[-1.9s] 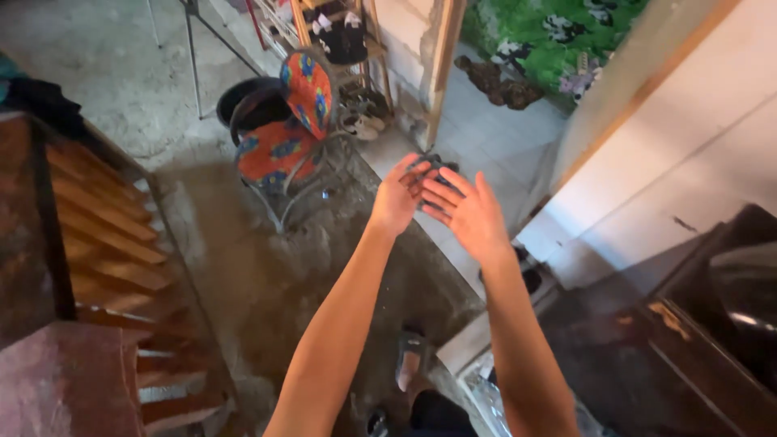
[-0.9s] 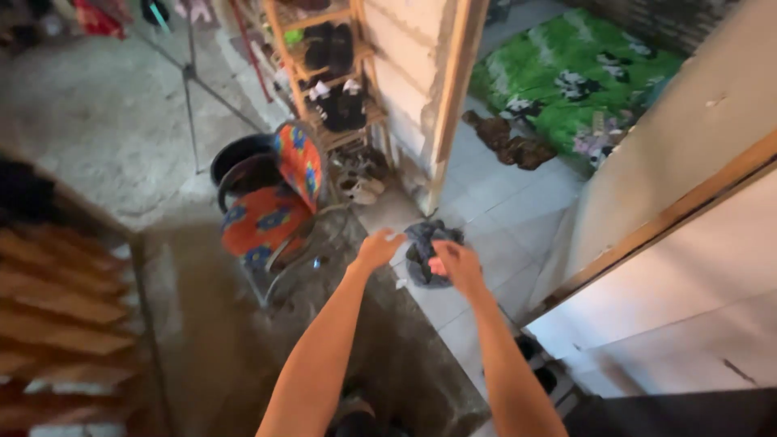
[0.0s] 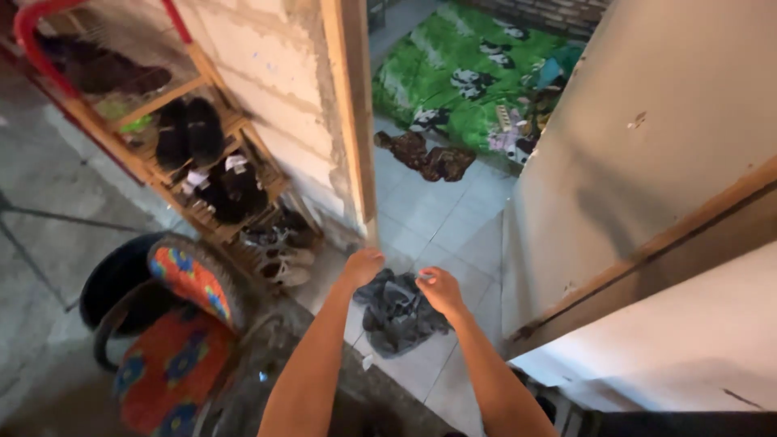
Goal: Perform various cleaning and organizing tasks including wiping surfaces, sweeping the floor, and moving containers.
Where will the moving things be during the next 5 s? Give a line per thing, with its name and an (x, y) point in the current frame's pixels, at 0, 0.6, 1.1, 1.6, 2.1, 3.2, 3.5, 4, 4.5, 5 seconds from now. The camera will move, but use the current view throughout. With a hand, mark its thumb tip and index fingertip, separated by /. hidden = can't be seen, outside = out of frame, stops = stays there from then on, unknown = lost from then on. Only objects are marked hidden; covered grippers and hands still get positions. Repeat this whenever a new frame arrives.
beige door: (631, 164) (631, 164) (619, 125) (618, 125) (605, 152) (581, 203) stops
left hand: (382, 260)/(381, 260) (452, 171)/(449, 165) (486, 136)/(479, 125) (478, 132)/(471, 121) (465, 119)/(459, 109) (455, 113)/(455, 115) (455, 117)/(453, 121) (430, 138)/(425, 133) (364, 210)/(355, 203) (325, 226)/(316, 230)
right hand: (418, 278)/(423, 271) (533, 152)/(556, 142) (535, 124)/(563, 110) (534, 123)/(549, 107) (524, 132)/(547, 120) (478, 123)/(477, 114) (475, 123)/(472, 114) (455, 129)/(450, 115) (412, 161)/(403, 146) (381, 165)/(372, 147)

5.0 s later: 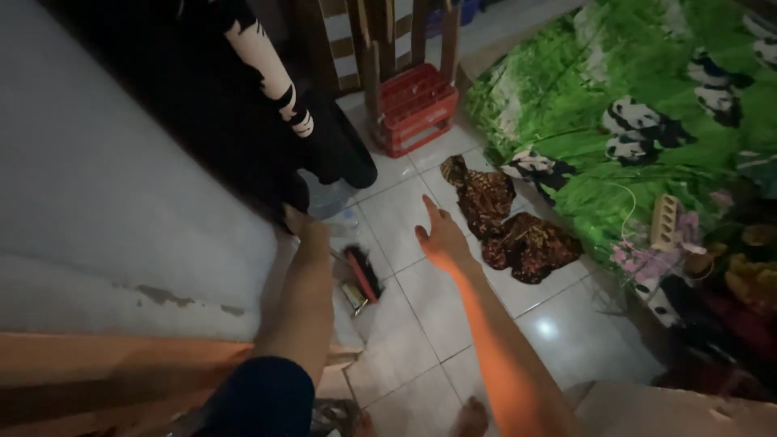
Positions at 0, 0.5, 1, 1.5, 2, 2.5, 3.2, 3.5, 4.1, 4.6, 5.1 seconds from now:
red broom with long handle: (352, 267) (349, 259) (392, 293) (469, 293) (515, 305) (528, 260) (518, 179) (526, 164) (526, 136) (513, 86) (487, 69)
left hand: (323, 231)/(314, 225) (359, 252)/(348, 251) (417, 312)/(407, 314) (478, 332)/(472, 343) (490, 287)/(482, 294) (506, 245)/(489, 252) (488, 156)/(489, 155) (490, 148)/(487, 152) (494, 117)/(487, 119) (461, 70)/(455, 74) (460, 53)/(454, 57)
right hand: (418, 229)/(428, 194) (420, 251)/(428, 222) (418, 321)/(421, 308) (468, 320)/(460, 337) (538, 350)/(545, 371) (560, 290)/(573, 309) (546, 186)/(555, 195) (559, 167)/(566, 171) (560, 133)/(567, 136) (548, 76)/(554, 83) (517, 61)/(525, 63)

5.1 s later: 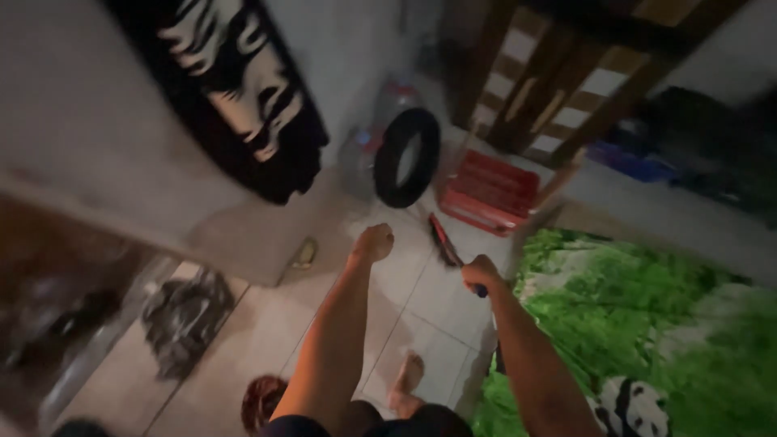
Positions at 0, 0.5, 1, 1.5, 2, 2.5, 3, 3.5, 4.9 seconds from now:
red broom with long handle: (456, 259) (464, 266) (428, 291) (436, 289) (431, 297) (432, 298) (435, 281) (429, 256) hidden
left hand: (391, 234)/(390, 232) (368, 239)/(368, 233) (369, 247)/(367, 241) (367, 246)/(367, 239) (366, 247)/(365, 231) (364, 247)/(363, 233) (361, 245)/(360, 238) (359, 254)/(358, 245) (347, 218)/(347, 209)
right hand: (463, 279)/(468, 288) (466, 288)/(468, 283) (445, 299)/(444, 305) (443, 309)/(445, 312) (446, 314)/(447, 318) (445, 316)/(445, 322) (444, 295)/(446, 302) (433, 253)/(429, 252) unknown

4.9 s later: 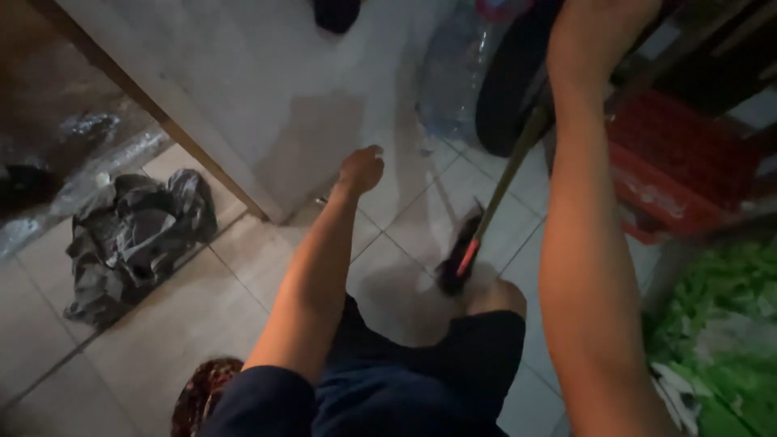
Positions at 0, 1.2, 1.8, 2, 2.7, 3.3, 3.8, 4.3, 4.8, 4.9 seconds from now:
red broom with long handle: hidden (376, 95) (280, 97) (252, 87) stops
green and yellow wrapper with clear plastic litter: (353, 155) (353, 155) (353, 155) (353, 155) (333, 114) (378, 128) (345, 45) (355, 35) outside outside
left hand: (377, 160)/(379, 149) (325, 70)/(327, 68) (268, 93)/(248, 95) (251, 114)/(230, 97) (266, 124)/(224, 96) (272, 128)/(230, 103) (275, 137)/(230, 111) (254, 127)/(208, 103) (184, 95)/(174, 95) (164, 89)/(154, 84)

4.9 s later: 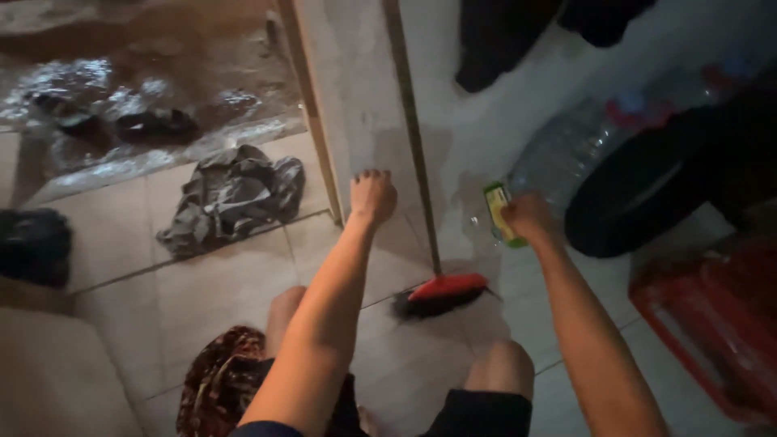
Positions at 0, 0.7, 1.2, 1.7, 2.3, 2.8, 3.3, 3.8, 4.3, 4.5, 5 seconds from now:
green and yellow wrapper with clear plastic litter: (501, 215) (393, 109) (203, 7) outside outside outside outside outside outside outside outside
left hand: (386, 189)/(385, 180) (310, 129)/(308, 128) (186, 67)/(174, 65) (2, 13)/(1, 19) outside outside outside outside outside outside outside
right hand: (503, 212)/(509, 214) (406, 133)/(414, 133) (234, 49)/(242, 45) (85, 3)/outside outside outside outside outside outside outside outside

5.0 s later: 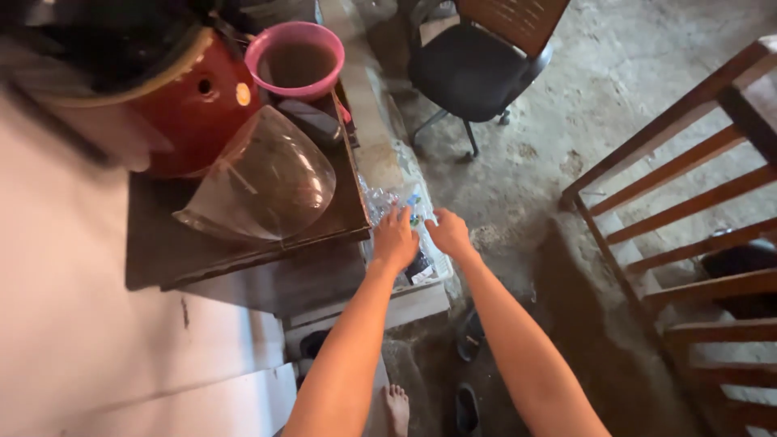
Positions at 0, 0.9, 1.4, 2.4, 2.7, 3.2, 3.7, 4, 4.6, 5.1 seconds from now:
left hand: (414, 231)/(407, 205) (275, 343)/(274, 344) outside outside outside outside unknown
right hand: (427, 221)/(434, 211) (310, 307)/(320, 302) outside outside outside outside outside unknown

